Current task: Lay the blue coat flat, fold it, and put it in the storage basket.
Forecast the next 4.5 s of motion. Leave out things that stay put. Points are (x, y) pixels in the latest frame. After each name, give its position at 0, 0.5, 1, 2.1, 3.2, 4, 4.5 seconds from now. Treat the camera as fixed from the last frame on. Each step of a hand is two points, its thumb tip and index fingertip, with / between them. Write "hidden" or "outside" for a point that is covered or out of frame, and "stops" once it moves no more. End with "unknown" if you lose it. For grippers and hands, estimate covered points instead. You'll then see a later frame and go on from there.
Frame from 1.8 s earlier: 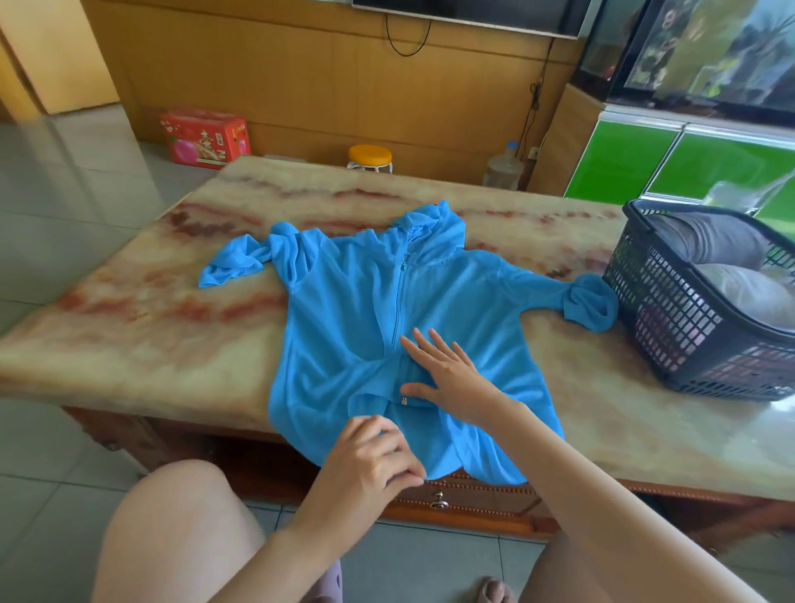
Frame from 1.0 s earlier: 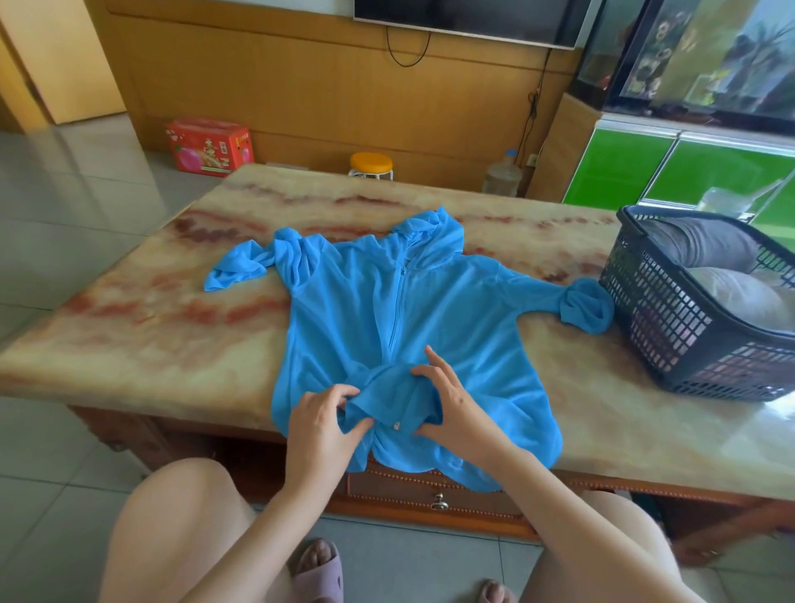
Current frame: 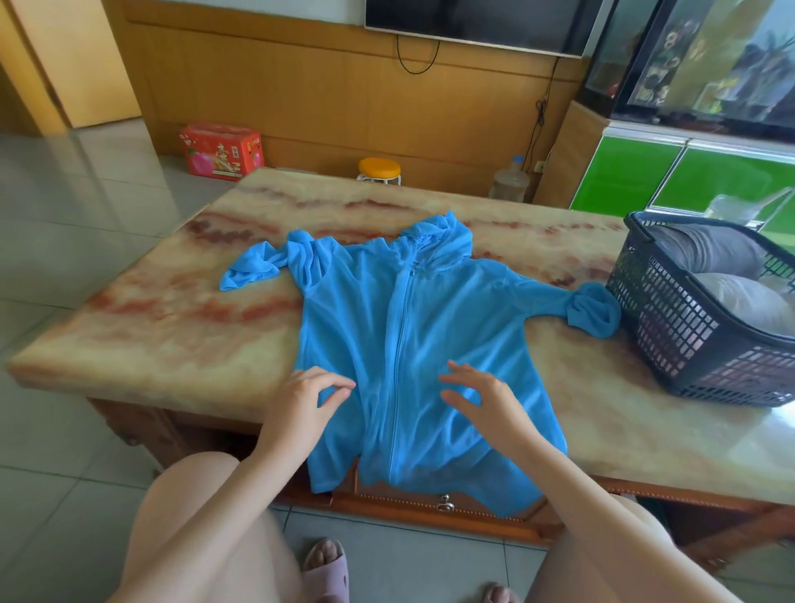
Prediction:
blue hooded zip-up coat: (400, 352) (400, 352) (400, 352) (414, 351) (429, 338) (431, 331) (430, 330)
left hand: (346, 393)/(353, 389) (362, 326)/(360, 306) (374, 308)/(370, 277) (364, 252)/(356, 236) (374, 244)/(366, 232) (325, 346)/(299, 336) (284, 351)/(285, 369)
right hand: (443, 393)/(435, 375) (465, 338)/(472, 324) (457, 311)/(459, 302) (485, 268)/(499, 262) (491, 269)/(496, 251) (530, 371)/(558, 362) (568, 391)/(583, 401)

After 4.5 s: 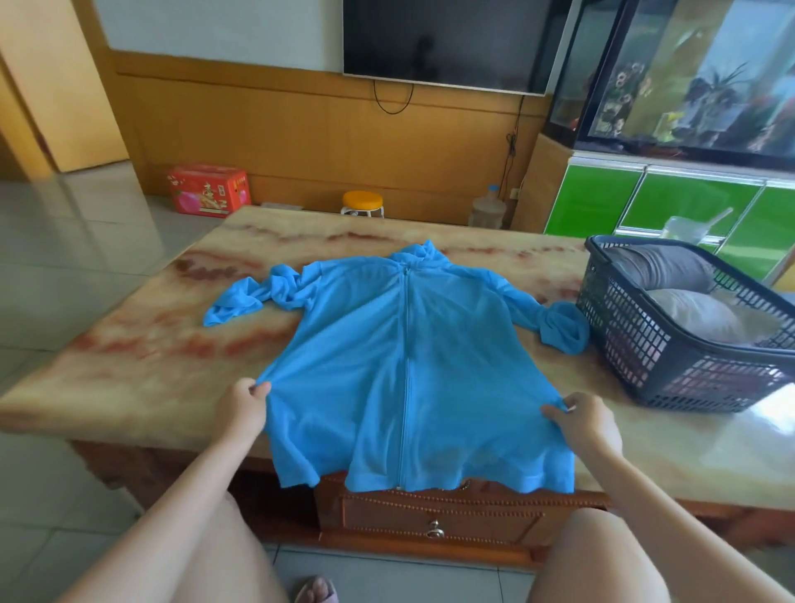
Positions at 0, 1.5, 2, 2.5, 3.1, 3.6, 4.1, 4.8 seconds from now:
blue hooded zip-up coat: (410, 354) (408, 378) (406, 385) (405, 375) (403, 377) (403, 373) (400, 371) (401, 354)
left hand: (267, 382)/(267, 399) (267, 452)/(278, 456) (262, 466)/(274, 474) (304, 466)/(297, 469) (245, 444)/(247, 480) (251, 416)/(249, 450) (245, 429)/(243, 444) (312, 361)/(317, 348)
right hand: (541, 407)/(556, 416) (551, 478)/(562, 478) (547, 491)/(589, 497) (512, 457)/(544, 431) (575, 454)/(582, 450) (411, 419)/(409, 391) (370, 440)/(374, 405) (381, 359)/(375, 357)

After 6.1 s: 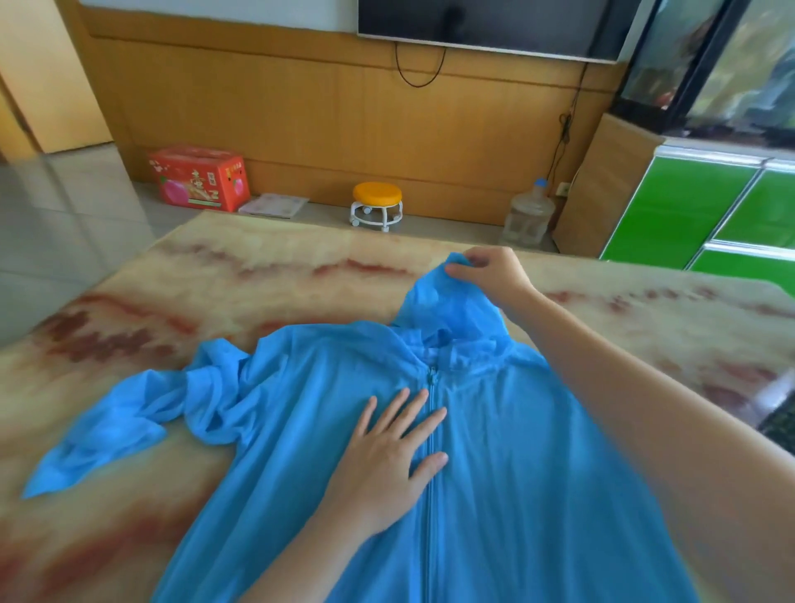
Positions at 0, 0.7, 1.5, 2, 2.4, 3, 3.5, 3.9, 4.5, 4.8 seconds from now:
blue hooded zip-up coat: (432, 497) (430, 600) (432, 589) outside (430, 586) (433, 547) (417, 563) (451, 588) (424, 563) (425, 559)
left hand: (449, 452)/(449, 398) (354, 454)/(349, 443) (358, 459)/(335, 479) (355, 536)/(373, 535) (343, 469)/(321, 454) outside/(459, 459) (622, 553)/(620, 504) (625, 459)/(612, 481) (347, 395)/(320, 358) (381, 467)/(383, 403)
right hand: (447, 268)/(453, 274) (465, 579)/(473, 552) (485, 576)/(487, 567) (473, 591)/(464, 574) (522, 466)/(529, 452) (540, 383)/(538, 367) (734, 554)/(744, 531) (598, 525)/(586, 498) (590, 446)/(583, 424) (605, 418)/(591, 387)

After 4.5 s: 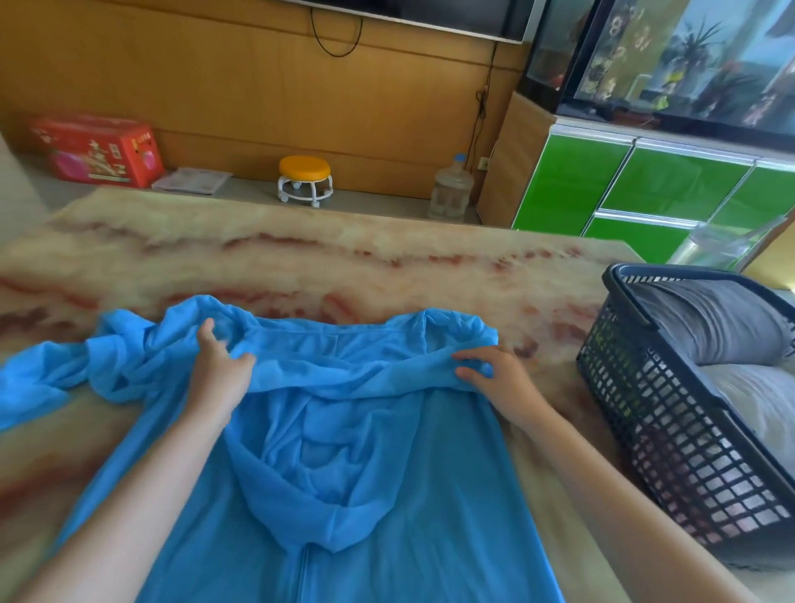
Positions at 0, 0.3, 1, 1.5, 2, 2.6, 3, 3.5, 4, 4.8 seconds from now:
blue hooded zip-up coat: (317, 472) (321, 472) (325, 464) (325, 467) (322, 462) (327, 463) (326, 459) (329, 459) (325, 458) (306, 458)
left hand: (250, 350)/(225, 320) (283, 406)/(286, 355) (227, 331)/(216, 323) (262, 372)/(255, 339) (193, 322)/(198, 317) (214, 320)/(219, 313) (203, 303)/(202, 298) (209, 341)/(229, 325) (265, 367)/(259, 334) (114, 410)/(112, 379)
right hand: (456, 374)/(453, 358) (471, 352)/(462, 329) (467, 320)/(464, 317) (453, 384)/(457, 369) (476, 375)/(477, 372) (461, 340)/(458, 329) (454, 306)/(456, 303) (471, 388)/(472, 386) (404, 380)/(400, 354) (261, 366)/(264, 351)

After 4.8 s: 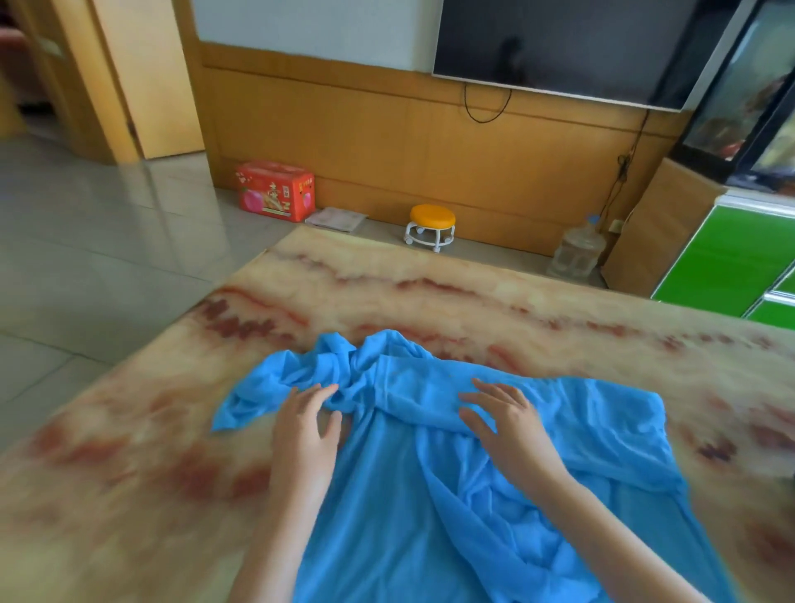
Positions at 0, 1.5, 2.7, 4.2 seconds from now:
blue hooded zip-up coat: (497, 510) (506, 495) (471, 480) (506, 505)
left hand: (334, 419)/(335, 392) (359, 404)/(355, 374) (339, 410)/(355, 388) (408, 426)/(415, 403)
right hand: (460, 409)/(457, 393) (502, 412)/(514, 394) (360, 345)/(367, 344) (514, 417)/(514, 392)

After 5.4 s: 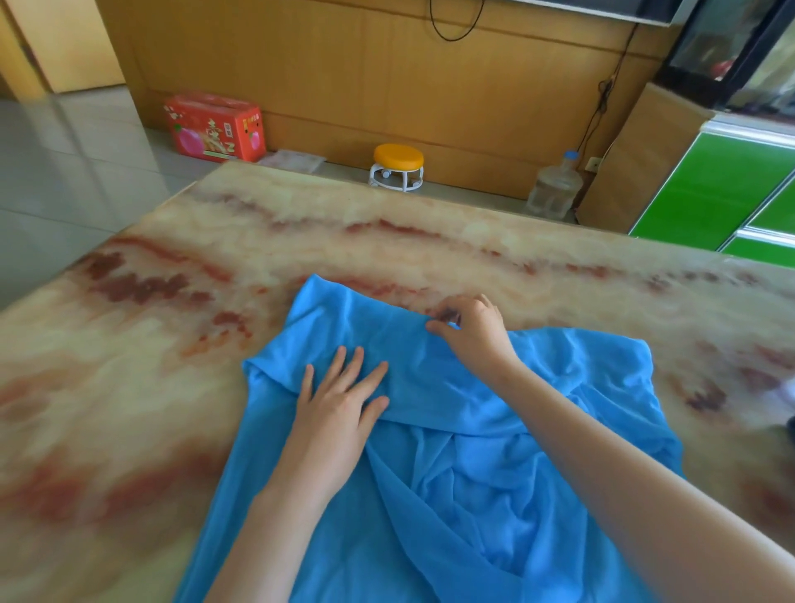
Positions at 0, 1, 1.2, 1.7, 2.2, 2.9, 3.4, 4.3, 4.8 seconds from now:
blue hooded zip-up coat: (453, 479) (472, 478) (469, 475) (469, 475) (468, 472) (465, 473) (465, 474) (464, 478) (468, 483)
left hand: (382, 397)/(385, 350) (429, 419)/(429, 377) (429, 418)/(431, 377) (429, 416)/(435, 382) (428, 417)/(434, 385) (428, 420)/(434, 382) (428, 419)/(434, 380) (497, 444)/(488, 393) (495, 451)/(481, 387)
right hand: (430, 317)/(432, 313) (556, 406)/(565, 393) (587, 386)/(600, 376) (601, 376)/(616, 389) (584, 333)/(592, 336) (603, 341)/(613, 344) (584, 367)/(607, 375) (589, 412)/(617, 420) (626, 382)/(629, 396)

